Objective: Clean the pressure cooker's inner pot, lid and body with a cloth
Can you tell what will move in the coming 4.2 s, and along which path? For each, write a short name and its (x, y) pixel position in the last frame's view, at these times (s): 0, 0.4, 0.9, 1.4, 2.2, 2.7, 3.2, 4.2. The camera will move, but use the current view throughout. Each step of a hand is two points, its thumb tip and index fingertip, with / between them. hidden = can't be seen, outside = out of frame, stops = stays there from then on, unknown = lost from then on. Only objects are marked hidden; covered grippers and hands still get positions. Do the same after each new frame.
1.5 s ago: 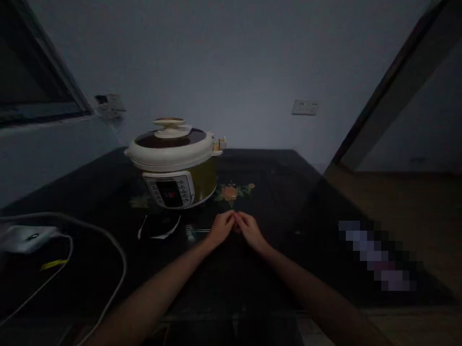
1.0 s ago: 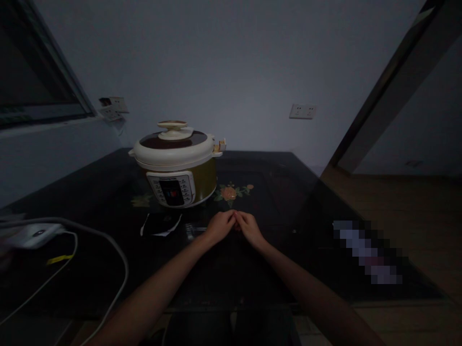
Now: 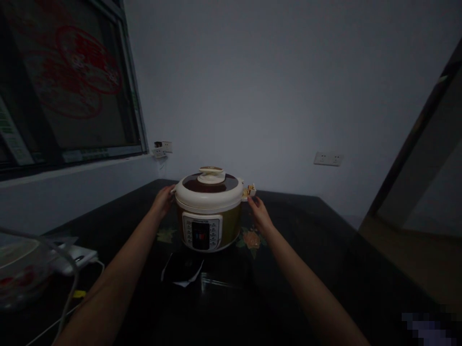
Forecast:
olive and cream pressure cooker body: (209, 226) (209, 227) (208, 226) (224, 232) (273, 276) (274, 274) stops
round pressure cooker lid: (210, 188) (211, 189) (210, 188) (225, 187) (271, 214) stops
black cloth with white edging: (183, 270) (183, 270) (183, 270) (183, 270) (183, 270) (183, 270) (183, 270) (209, 315)
right hand: (249, 195)/(252, 194) (244, 191)/(242, 191) (243, 193)/(240, 190) (263, 194)/(259, 189) (323, 224)/(311, 216) (324, 225)/(313, 218) (326, 229)/(315, 222) (347, 302)/(338, 294)

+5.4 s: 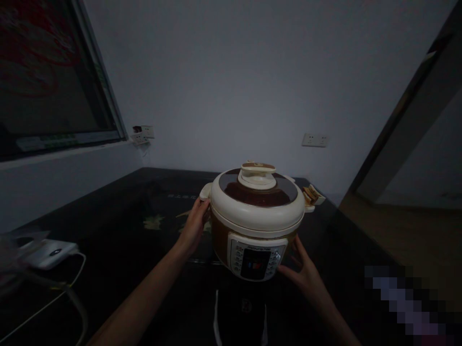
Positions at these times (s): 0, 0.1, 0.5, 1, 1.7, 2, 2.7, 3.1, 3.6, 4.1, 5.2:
olive and cream pressure cooker body: (256, 251) (255, 250) (249, 243) (246, 239) stops
round pressure cooker lid: (257, 194) (257, 195) (250, 190) stops
left hand: (209, 200)/(212, 193) (210, 199)/(213, 193) (209, 194)/(211, 188) (195, 188)/(185, 176) (235, 203)/(217, 182) (234, 203)/(216, 181) (226, 201)/(218, 179) (221, 199)/(218, 178) (218, 197)/(218, 177) (215, 194)/(218, 175) (201, 191)/(204, 185)
right hand: (278, 262)/(294, 232) (277, 262)/(294, 231) (270, 253)/(287, 226) (282, 248)/(284, 229) (254, 163)/(252, 158) (250, 165)/(248, 162) (249, 165)/(252, 162) (247, 164)/(253, 162) (246, 164)/(254, 162) (246, 164)/(255, 163) (236, 169)/(241, 161)

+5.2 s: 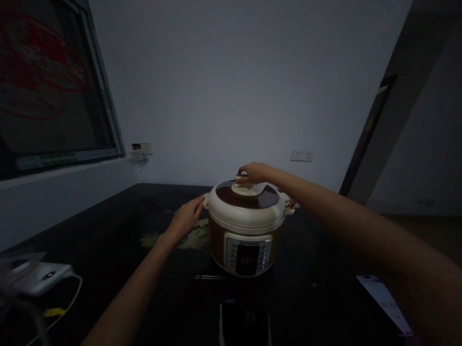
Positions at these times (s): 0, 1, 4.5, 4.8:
round pressure cooker lid: (247, 200) (247, 196) (389, 324) (379, 319)
left hand: (203, 205)/(206, 199) (205, 206)/(206, 196) (316, 315)/(290, 291) (315, 310)/(288, 286)
right hand: (236, 184)/(239, 176) (242, 182)/(238, 173) outside/(434, 300) (436, 315)/(426, 301)

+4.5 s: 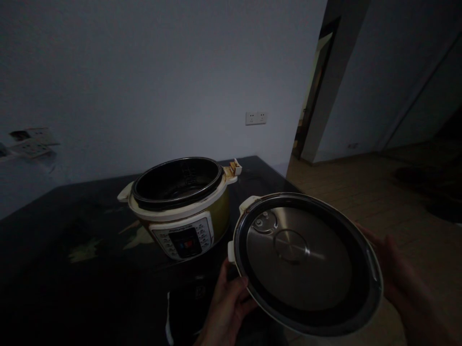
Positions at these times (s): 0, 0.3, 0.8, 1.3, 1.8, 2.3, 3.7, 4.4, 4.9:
round pressure cooker lid: (303, 261) (299, 257) (291, 245) (287, 244) (287, 242) (287, 241) (281, 242) stops
left hand: (250, 273)/(235, 255) (251, 268)/(235, 251) (244, 256)/(237, 245) (245, 253)/(239, 244) (246, 252)/(239, 243) (239, 251)/(239, 240) (240, 281)/(243, 250) (125, 162)/(131, 158) (149, 177)/(147, 173)
right hand: (370, 229)/(341, 225) (340, 236)/(337, 226) (329, 224)/(324, 219) (325, 224)/(319, 218) (324, 220)/(319, 217) (327, 219)/(320, 218) (345, 214)/(339, 204) (217, 160)/(215, 154) (211, 170)/(215, 163)

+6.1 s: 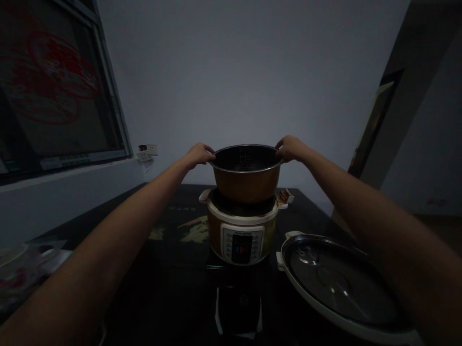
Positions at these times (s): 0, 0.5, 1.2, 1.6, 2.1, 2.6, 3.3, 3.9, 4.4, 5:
dark metal inner pot: (246, 172) (228, 151) (154, 219) (150, 265) (156, 269) (159, 271) (159, 271) (163, 268) stops
black cloth with white edging: (239, 311) (239, 311) (239, 311) (239, 311) (239, 311) (239, 311) (239, 311) (239, 311) (239, 311) (245, 304)
left hand: (216, 159)/(216, 156) (175, 129)/(179, 119) (102, 196)/(113, 180) (119, 236)/(125, 222) (130, 241)/(133, 232) (135, 242)/(136, 234) (139, 242)/(141, 236) (129, 239)/(130, 231) (232, 299)/(241, 283) (234, 298)/(235, 292)
right hand: (276, 158)/(274, 154) (273, 130)/(271, 126) (214, 195)/(213, 185) (203, 237)/(202, 228) (197, 249)/(200, 231) (200, 251)/(200, 235) (201, 251)/(200, 238) (225, 270)/(219, 262) (259, 302)/(256, 288) (255, 312)/(256, 291)

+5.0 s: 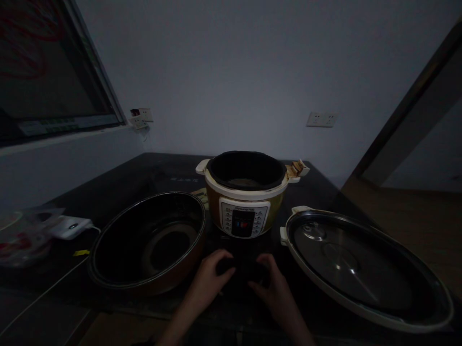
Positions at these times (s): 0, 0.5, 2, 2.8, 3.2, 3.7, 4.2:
dark metal inner pot: (152, 243) (152, 243) (164, 241) (173, 268) (183, 276) (185, 279) (190, 283)
black cloth with white edging: (243, 276) (253, 269) (222, 246) (260, 295) (264, 312) (281, 323) outside
left hand: (233, 269)/(234, 264) (246, 262)/(244, 249) (109, 252)/(103, 229) (108, 313)/(79, 270) (128, 325)/(96, 278) (123, 327)/(97, 279) (127, 334)/(102, 288)
right hand: (253, 283)/(255, 264) (256, 276)/(255, 260) (215, 238)/(216, 232) (242, 298)/(246, 278) (246, 310)/(248, 287) (269, 313)/(265, 284) outside

